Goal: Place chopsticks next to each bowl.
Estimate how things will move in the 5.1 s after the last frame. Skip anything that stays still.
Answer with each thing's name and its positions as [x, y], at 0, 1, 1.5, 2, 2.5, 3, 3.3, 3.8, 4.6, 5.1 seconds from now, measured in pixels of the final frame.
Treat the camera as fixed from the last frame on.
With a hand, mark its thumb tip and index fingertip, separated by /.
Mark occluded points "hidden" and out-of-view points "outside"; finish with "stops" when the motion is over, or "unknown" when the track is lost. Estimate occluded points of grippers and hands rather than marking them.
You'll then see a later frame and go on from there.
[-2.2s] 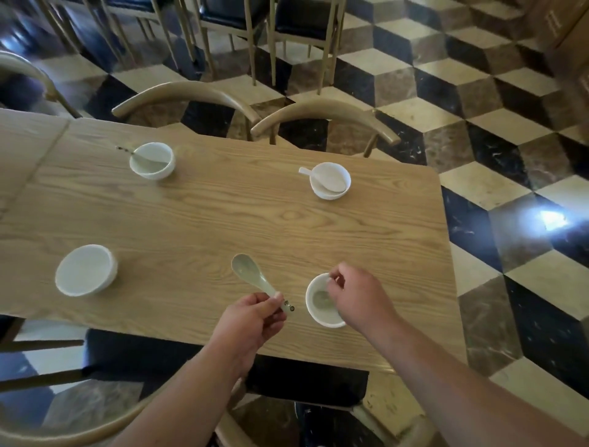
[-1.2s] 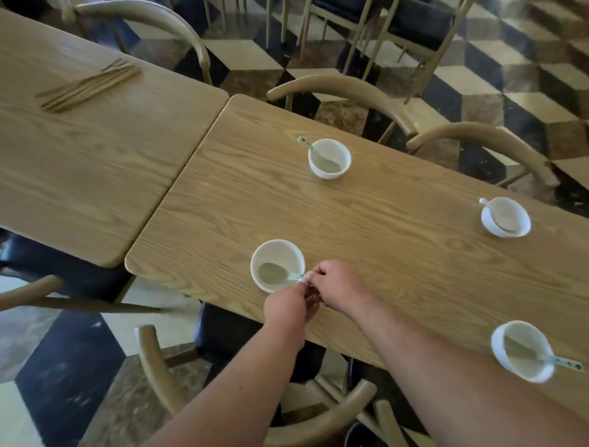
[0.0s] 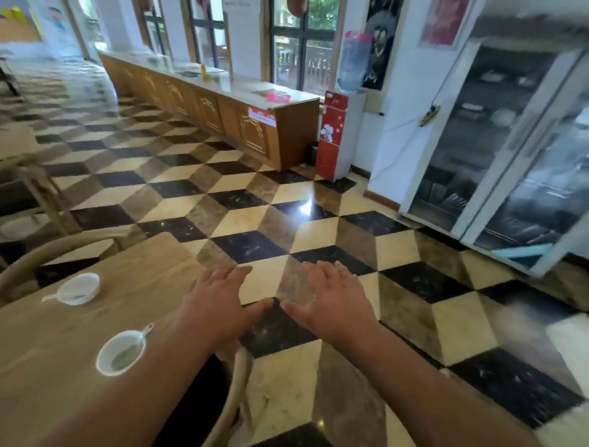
left hand: [276, 294]/[251, 262] [325, 193]/[313, 191] [267, 156]/[254, 158] [208, 148]/[191, 150] [135, 142]/[117, 153] [43, 139]/[18, 147] outside outside outside outside
right hand: [279, 295]/[304, 259] [348, 192]/[355, 189] [278, 147]/[281, 147] [219, 140]/[216, 142] [141, 133]/[138, 135] [53, 127]/[47, 130] outside outside outside outside

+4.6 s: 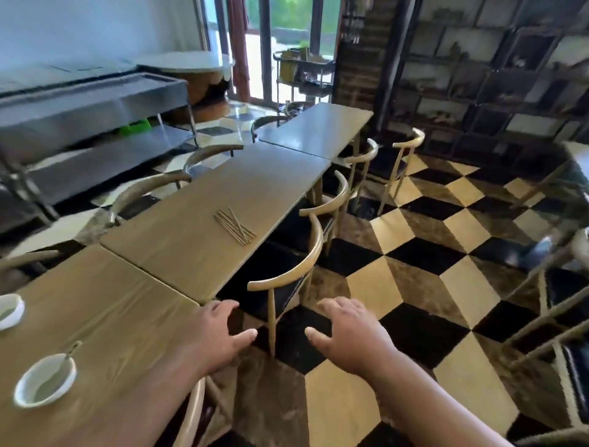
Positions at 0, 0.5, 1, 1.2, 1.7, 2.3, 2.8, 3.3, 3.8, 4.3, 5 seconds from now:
bunch of wooden chopsticks: [235, 227] [235, 227] [235, 227] [235, 227] [229, 225] [223, 231] [201, 234] [76, 325] [19, 361] [27, 346] [31, 357]
left hand: [255, 327]/[236, 300] [239, 246]/[218, 238] [238, 208]/[224, 208] [235, 214]/[227, 223] [217, 221]/[232, 235] [231, 225]/[236, 228] [204, 228]/[213, 234] [75, 309]/[99, 313] [6, 341]/[32, 339] [22, 330]/[45, 327] [23, 340]/[44, 339]
right hand: [307, 324]/[319, 298] [270, 235]/[273, 221] [253, 203]/[259, 198] [246, 213]/[252, 211] [236, 231]/[241, 225] [239, 229]/[239, 230] [210, 236]/[210, 241] [72, 333]/[75, 337] [11, 372]/[9, 388] [41, 346]/[42, 362] [88, 321]/[101, 330]

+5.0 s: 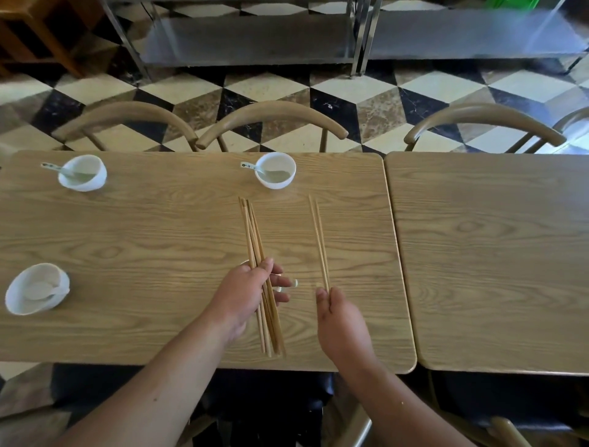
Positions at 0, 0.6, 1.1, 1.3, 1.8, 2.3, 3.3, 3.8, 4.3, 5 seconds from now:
bunch of wooden chopsticks: [262, 277] [157, 282] [74, 281] [47, 284] outside outside outside outside outside outside
pair of wooden chopsticks: [321, 249] [303, 280] [310, 280] stops
pair of wooden chopsticks: hidden hidden hidden hidden [119, 293] [101, 265] stops
left hand: [270, 260]/[282, 274] [163, 263]/[177, 277] [72, 259]/[98, 275] [45, 269]/[69, 285] outside/[7, 312] outside outside outside outside outside
right hand: [322, 288]/[324, 311] [267, 296]/[266, 307] [69, 296]/[59, 306] [58, 297]/[37, 314] [90, 312]/[80, 325] outside outside outside outside outside

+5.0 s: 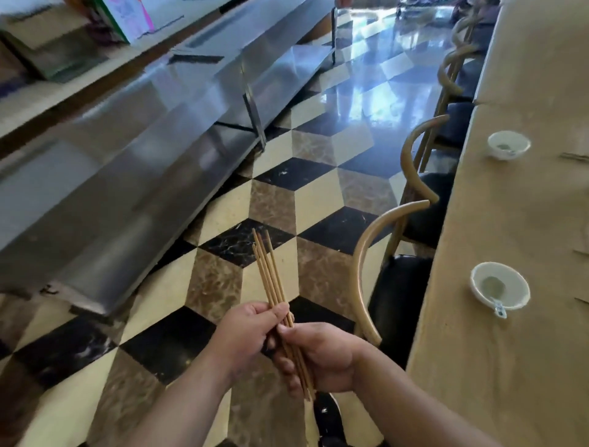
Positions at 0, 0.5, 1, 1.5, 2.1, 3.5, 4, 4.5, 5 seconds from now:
bunch of wooden chopsticks: [281, 309] [264, 182] [375, 160] [489, 258] [519, 246] [510, 158] [511, 152] [511, 155] [512, 157]
pair of wooden chopsticks: hidden hidden hidden hidden [498, 338] [499, 307] stops
left hand: [284, 304]/[291, 325] [270, 179]/[272, 193] [368, 180]/[365, 189] [478, 263]/[466, 268] [511, 255]/[502, 258] [477, 154]/[480, 159] [480, 159]/[480, 162] stops
right hand: [276, 327]/[269, 349] [266, 200]/[258, 211] [357, 187]/[345, 191] [463, 263]/[444, 258] [485, 327]/[470, 320] [487, 165]/[481, 165] [485, 167]/[487, 166] stops

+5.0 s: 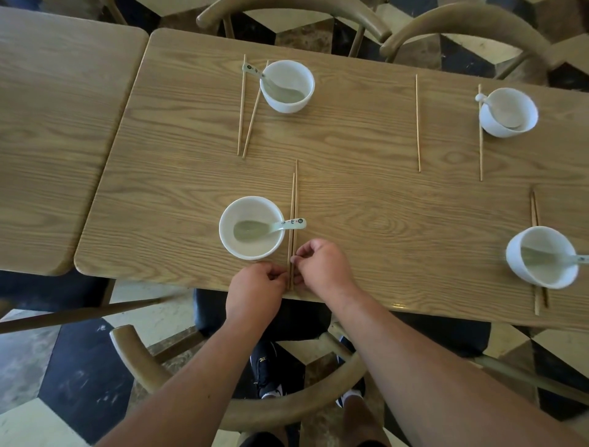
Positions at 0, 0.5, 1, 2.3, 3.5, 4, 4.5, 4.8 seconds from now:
bunch of wooden chopsticks: [294, 227] [295, 227] [294, 227] [314, 219] stops
pair of wooden chopsticks: [538, 251] [538, 251] [538, 251] [538, 251] [557, 245] [548, 248] [547, 250] [543, 250]
left hand: [284, 273]/[289, 272] [284, 272]/[289, 272] [284, 273]/[289, 273] [479, 306]/[474, 307] [555, 300]/[540, 295] [567, 300]/[566, 300] [563, 299]/[563, 302] [564, 298]/[560, 299]
right hand: [293, 257]/[296, 258] [294, 259]/[297, 260] [293, 258]/[297, 260] [501, 314]/[502, 330] [587, 299]/[580, 288] [570, 302]/[562, 296] [572, 303]/[570, 302] [569, 304]/[570, 301]

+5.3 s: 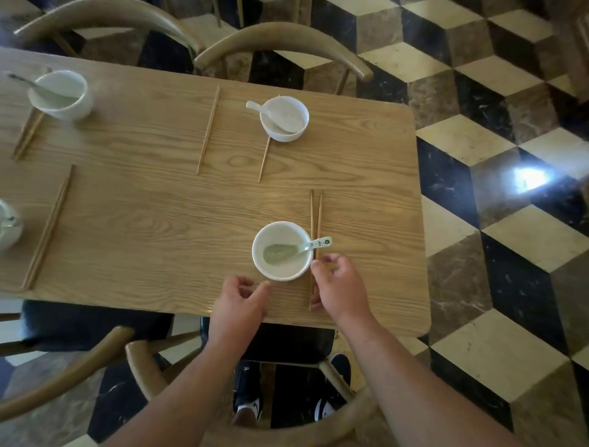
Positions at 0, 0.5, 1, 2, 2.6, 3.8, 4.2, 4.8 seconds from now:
pale green ceramic spoon: [294, 250] [287, 254] [292, 258] [293, 254] [322, 251] hidden hidden hidden
small white bowl: [282, 251] [280, 251] [278, 255] [278, 254] [300, 240] hidden hidden hidden
left hand: [267, 280]/[256, 283] [258, 260]/[257, 240] [253, 259]/[246, 252] [256, 251]/[254, 243] [319, 236]/[314, 224] outside outside outside
right hand: [313, 262]/[321, 257] [311, 247]/[304, 251] [335, 246]/[322, 254] [310, 257]/[319, 258] [369, 257]/[374, 246] outside outside outside

